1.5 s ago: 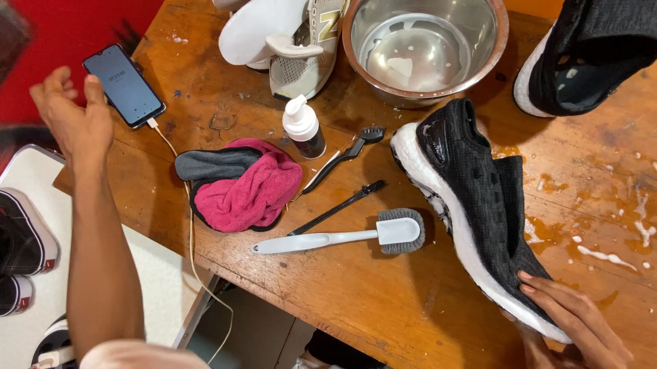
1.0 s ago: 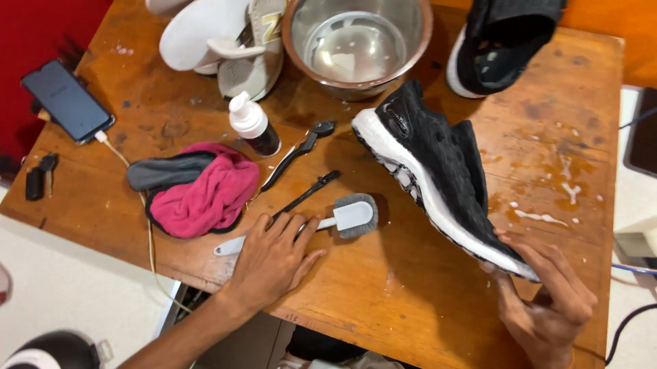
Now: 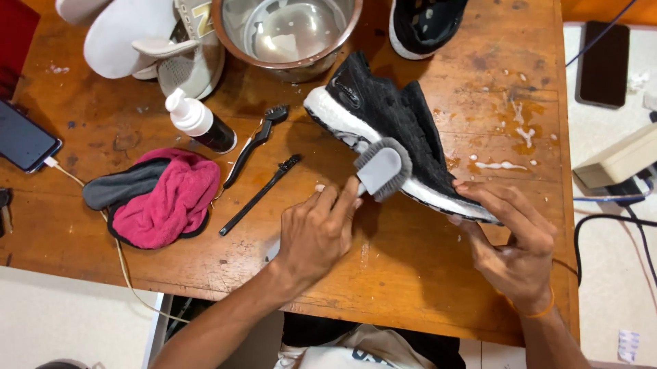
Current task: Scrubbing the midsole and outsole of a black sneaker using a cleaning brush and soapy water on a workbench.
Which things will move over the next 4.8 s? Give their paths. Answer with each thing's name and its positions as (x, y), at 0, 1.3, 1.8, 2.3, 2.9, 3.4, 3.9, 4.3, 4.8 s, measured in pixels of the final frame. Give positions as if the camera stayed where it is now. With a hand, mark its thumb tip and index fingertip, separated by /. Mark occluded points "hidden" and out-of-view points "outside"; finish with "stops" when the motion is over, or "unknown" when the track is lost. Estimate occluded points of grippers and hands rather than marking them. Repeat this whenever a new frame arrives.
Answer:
black sneaker with white sole: (395, 135) (408, 131) (404, 121) (402, 127) (406, 125) (403, 130) (402, 125) (400, 129) (414, 125)
grey long-handled scrub brush: (339, 203) (330, 168) (319, 169) (329, 194) (332, 180) (291, 163) (316, 176) (284, 159) (323, 178)
left hand: (354, 202)/(354, 179) (339, 171)/(379, 138) (333, 166)/(382, 135) (342, 187)/(387, 157) (343, 178)/(386, 151) (315, 140)/(343, 115) (353, 175)/(399, 142) (314, 140)/(345, 108) (348, 170)/(379, 143)
right hand: (452, 213)/(462, 191) (453, 194)/(465, 172) (446, 196)/(463, 167) (447, 203)/(458, 177) (451, 198)/(456, 180) (441, 200)/(456, 179) (444, 202)/(456, 180) (446, 197)/(463, 172) (449, 195)/(470, 163)

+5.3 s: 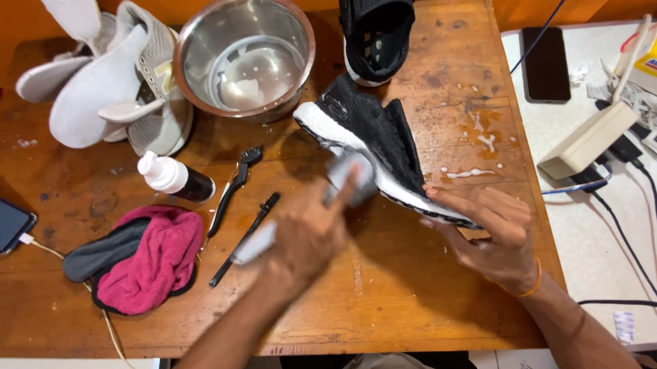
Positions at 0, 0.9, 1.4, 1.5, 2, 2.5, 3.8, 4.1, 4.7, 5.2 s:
black sneaker with white sole: (378, 150) (371, 151) (367, 159) (370, 157) (366, 156) (367, 155) (369, 155) (374, 154) stops
grey long-handled scrub brush: (306, 207) (325, 218) (263, 197) (299, 209) (264, 195) (253, 192) (256, 192) (260, 191) (269, 200) (291, 209)
left hand: (337, 192)/(353, 168) (343, 216)/(368, 185) (288, 169)/(302, 139) (324, 197)/(346, 166) (289, 168)/(298, 141) (277, 174)/(289, 138) (277, 169)/(290, 136) (278, 168)/(291, 140) (295, 178)/(311, 149) (319, 205)/(337, 165)
right hand: (422, 218)/(431, 192) (417, 222)/(434, 187) (416, 220)/(420, 205) (417, 221)/(422, 203) (414, 221)/(420, 202) (421, 215)/(419, 200) (415, 219)/(427, 195) (419, 219)/(432, 189) stops

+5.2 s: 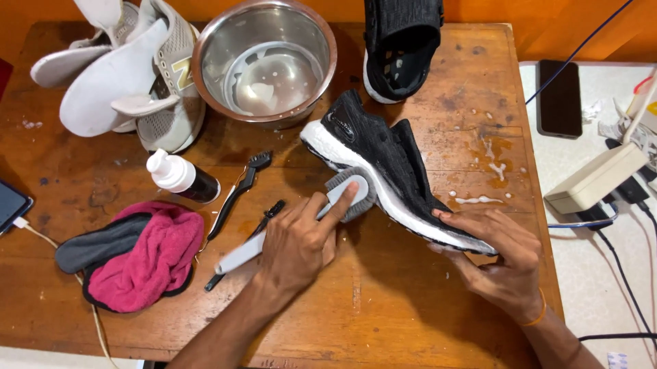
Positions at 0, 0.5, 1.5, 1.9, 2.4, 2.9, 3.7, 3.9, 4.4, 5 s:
grey long-handled scrub brush: (298, 220) (287, 213) (323, 235) (306, 221) (351, 260) (349, 248) (391, 261) (312, 217) (253, 205) (255, 194)
left hand: (325, 218)/(350, 182) (335, 213)/(351, 180) (351, 244)/(386, 220) (349, 215)/(370, 188) (406, 262)/(419, 238) (414, 260)/(421, 231) (427, 245)/(487, 242) (343, 211)/(366, 184) (281, 178)/(290, 138) (285, 168)/(293, 126)
right hand: (429, 244)/(442, 217) (426, 246)/(440, 217) (431, 239)/(438, 217) (430, 239)/(443, 216) (438, 243)/(468, 198) (435, 241)/(480, 189) (439, 256)/(496, 179) (442, 234)/(451, 208) (446, 238)/(458, 213) (445, 233)/(441, 216)

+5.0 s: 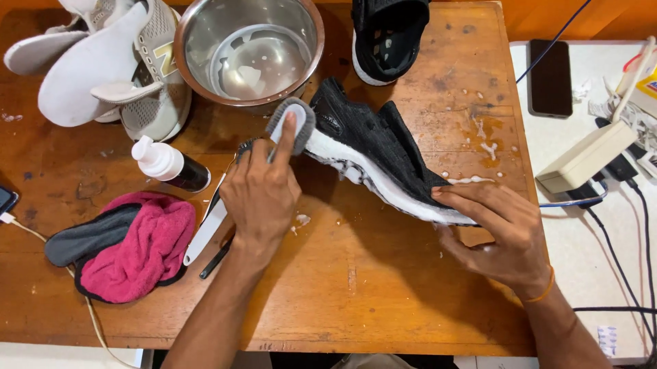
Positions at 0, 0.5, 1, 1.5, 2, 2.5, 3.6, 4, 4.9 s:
grey long-handled scrub brush: (251, 182) (291, 201) (264, 189) (283, 199) (261, 187) (279, 200) (292, 201) (271, 184) (298, 201)
left hand: (280, 155)/(286, 112) (316, 193)/(341, 150) (285, 180)/(292, 132) (313, 180)/(323, 151) (291, 163)/(294, 128) (310, 175)/(326, 151) (318, 175)/(331, 145) (304, 157)/(310, 123) (328, 185)/(344, 151)

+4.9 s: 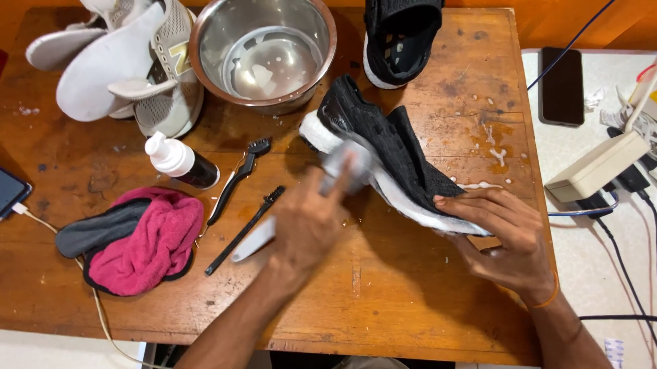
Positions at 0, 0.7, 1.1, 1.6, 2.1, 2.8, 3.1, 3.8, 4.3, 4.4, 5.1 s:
black sneaker with white sole: (390, 159) (393, 152) (392, 151) (393, 154) (397, 150) (400, 143) (397, 147) (395, 150) (396, 147) (399, 147) (407, 151)
grey long-handled scrub brush: (303, 202) (300, 197) (315, 201) (285, 188) (298, 202) (312, 201) (305, 203) (333, 215) (357, 231) (333, 212) (373, 239)
left hand: (333, 187)/(350, 154) (327, 182)/(345, 152) (334, 196)/(364, 166) (304, 172)/(323, 144) (339, 190)/(349, 165) (341, 198)/(367, 177) (327, 195)/(354, 164) (359, 212)/(387, 187) (405, 237)/(418, 214) (386, 214)/(388, 187) (418, 242)/(447, 233)
right hand: (440, 220)/(438, 206) (438, 219)/(445, 199) (435, 219)/(444, 195) (437, 220)/(444, 199) (441, 218)/(451, 193) (449, 212)/(454, 189) (440, 219)/(448, 193) (441, 216)/(449, 194) (451, 215)/(466, 181) (439, 216)/(474, 175) (446, 224)/(478, 173)

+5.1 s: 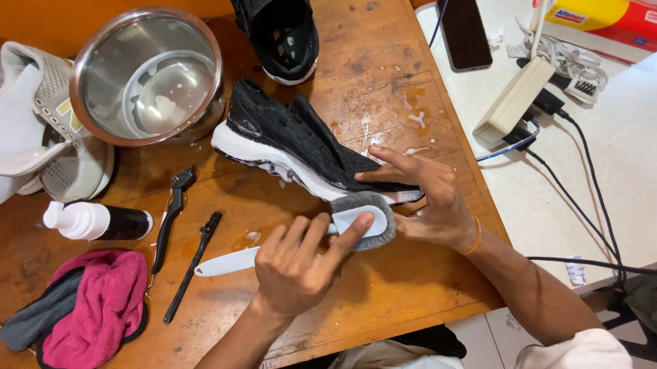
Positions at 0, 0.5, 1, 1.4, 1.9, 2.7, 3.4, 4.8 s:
grey long-handled scrub brush: (298, 244) (262, 228) (278, 232) (297, 228) (275, 237) (277, 255) (276, 234) (274, 227)
left hand: (348, 231)/(362, 217) (293, 212)/(315, 194) (348, 228)/(357, 205) (362, 214)/(406, 202) (358, 222)/(382, 197) (341, 225)/(382, 185) (337, 204)/(355, 180) (312, 217)/(323, 191)
right hand: (365, 207)/(374, 151) (361, 211)/(370, 180) (371, 209)/(381, 181) (378, 214)/(385, 185) (376, 203)/(384, 178) (378, 217)/(412, 133) (383, 210)/(407, 129) (371, 202)/(373, 182)

